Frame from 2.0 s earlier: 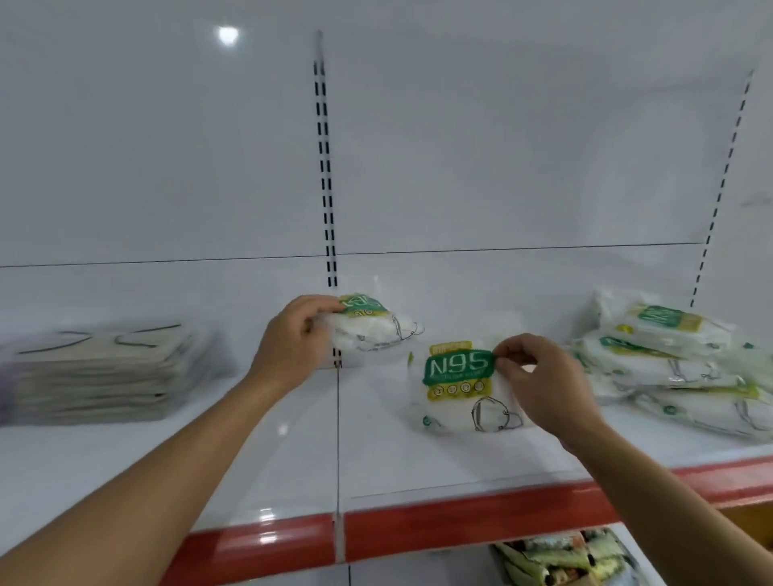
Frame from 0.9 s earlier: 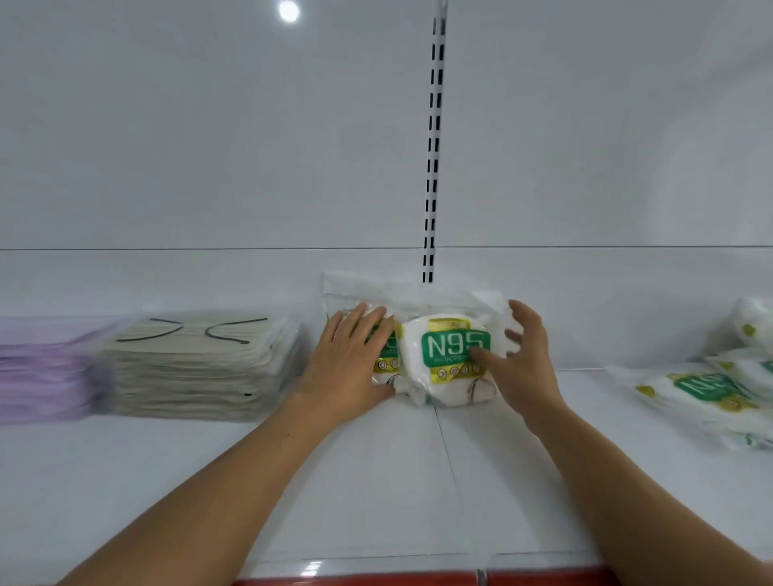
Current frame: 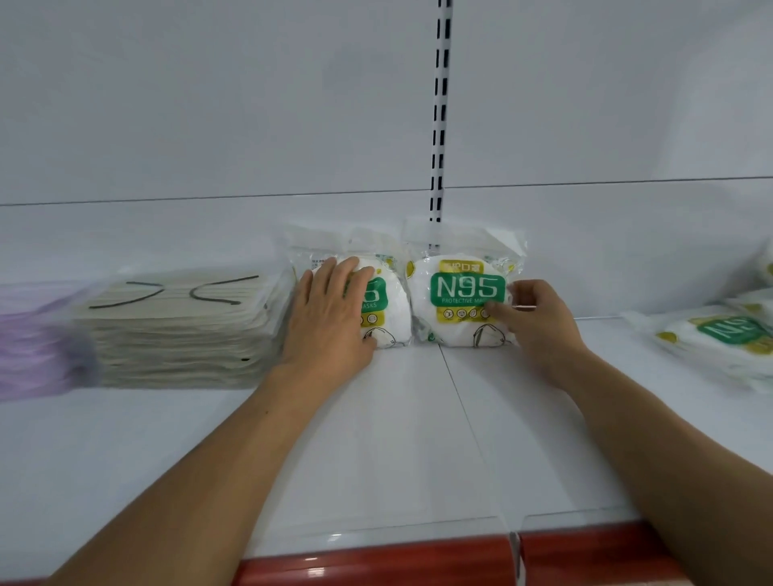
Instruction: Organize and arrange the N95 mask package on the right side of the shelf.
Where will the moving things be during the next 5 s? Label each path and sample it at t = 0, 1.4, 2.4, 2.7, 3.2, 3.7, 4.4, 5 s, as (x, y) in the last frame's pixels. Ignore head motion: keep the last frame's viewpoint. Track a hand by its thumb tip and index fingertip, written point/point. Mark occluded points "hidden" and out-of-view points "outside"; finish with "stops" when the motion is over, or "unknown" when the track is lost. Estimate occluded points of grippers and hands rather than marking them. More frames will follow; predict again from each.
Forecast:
N95 mask package: (365, 302) (313, 298) (313, 298) (313, 298) hidden hidden hidden hidden
N95 mask package: (756, 307) (697, 322) (543, 288) (425, 245) (347, 310) (353, 272) (354, 308) (322, 311)
N95 mask package: hidden outside (685, 236) (518, 324) (491, 341) (502, 279) (475, 309) (489, 320)
left hand: (374, 335)/(366, 270) outside (663, 285)/(644, 207) (477, 309)/(484, 239) (328, 305)/(369, 250) (328, 263)/(300, 241) (380, 377)/(364, 307) (452, 344)/(437, 330)
right hand: (486, 299)/(505, 285) outside (761, 264)/outside (577, 311)/(572, 268) (558, 318)/(546, 312) (545, 307)/(536, 298) (500, 325)/(528, 325) (543, 309)/(552, 316)

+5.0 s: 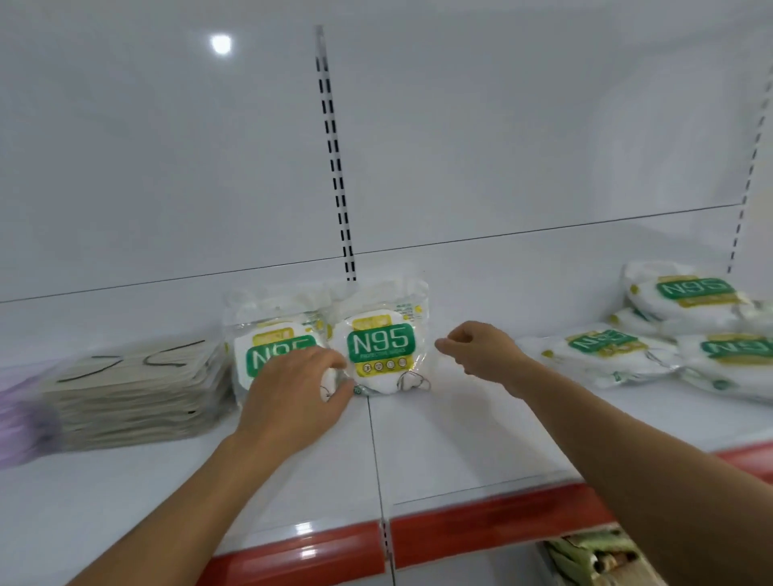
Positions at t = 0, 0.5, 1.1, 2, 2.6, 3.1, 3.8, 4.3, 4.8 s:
N95 mask package: (606, 353) (606, 353) (626, 354) (357, 340) (283, 374) (285, 367) (256, 368) (295, 398) (295, 398)
N95 mask package: (731, 360) (731, 360) (764, 364) (454, 330) (377, 360) (371, 360) (368, 364) (400, 362) hidden
left hand: (355, 377)/(346, 368) (657, 396)/(641, 389) (669, 367)/(620, 339) (364, 370)/(363, 327) (299, 422)/(302, 376) (298, 415)/(300, 376) (327, 400)/(323, 376) (650, 407)/(638, 404) outside/(767, 317)
right hand: (437, 341)/(448, 347) (676, 337)/(665, 323) (715, 350)/(712, 357) (466, 316)/(454, 327) (381, 384)/(370, 358) (369, 371)/(383, 361) (388, 368)/(391, 355) (686, 345)/(679, 330) outside

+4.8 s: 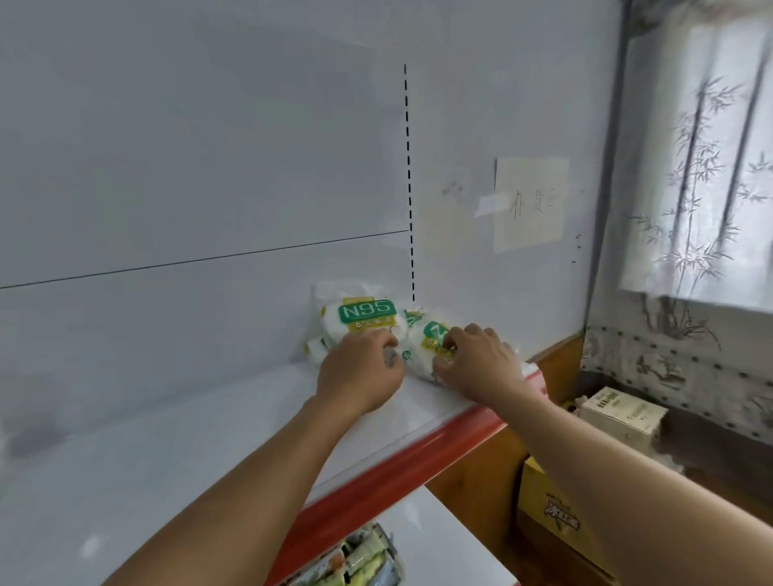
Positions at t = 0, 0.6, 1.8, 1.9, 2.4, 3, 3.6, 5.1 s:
N95 mask package: (365, 318) (364, 325) outside outside outside outside hidden hidden
N95 mask package: (441, 344) (436, 353) outside outside outside outside stops
N95 mask package: (319, 350) (319, 350) (319, 350) (319, 350) (319, 350) (319, 350) (319, 350) (300, 355)
N95 mask package: (413, 319) (413, 319) (413, 319) (413, 319) (413, 319) (413, 319) (405, 325) (365, 341)
left hand: (401, 353)/(396, 338) (379, 324)/(376, 314) outside outside outside outside (374, 366)/(367, 362) (293, 345)/(296, 350)
right hand: (437, 353)/(445, 339) (448, 345)/(438, 347) outside outside outside (32, 454)/(31, 438) (415, 338)/(408, 323) (372, 326)/(379, 355)

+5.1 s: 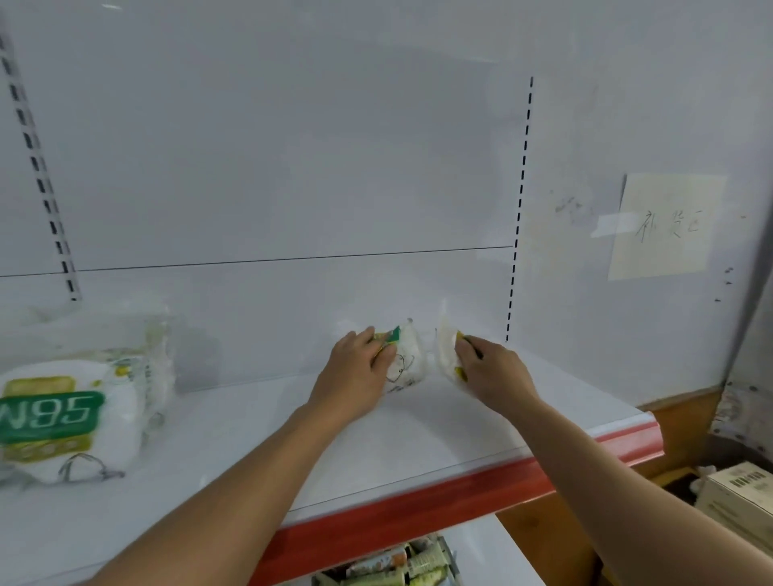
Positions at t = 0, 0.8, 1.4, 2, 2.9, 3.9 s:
N95 mask package: (391, 355) outside outside outside outside outside
N95 mask package: (454, 353) outside outside outside outside outside
left hand: (387, 345)/(389, 350) outside outside outside outside outside
right hand: (464, 339)/(468, 369) outside outside/(21, 419) (1, 451)/(28, 348) (24, 463)/(91, 436) (44, 458)/(103, 442)

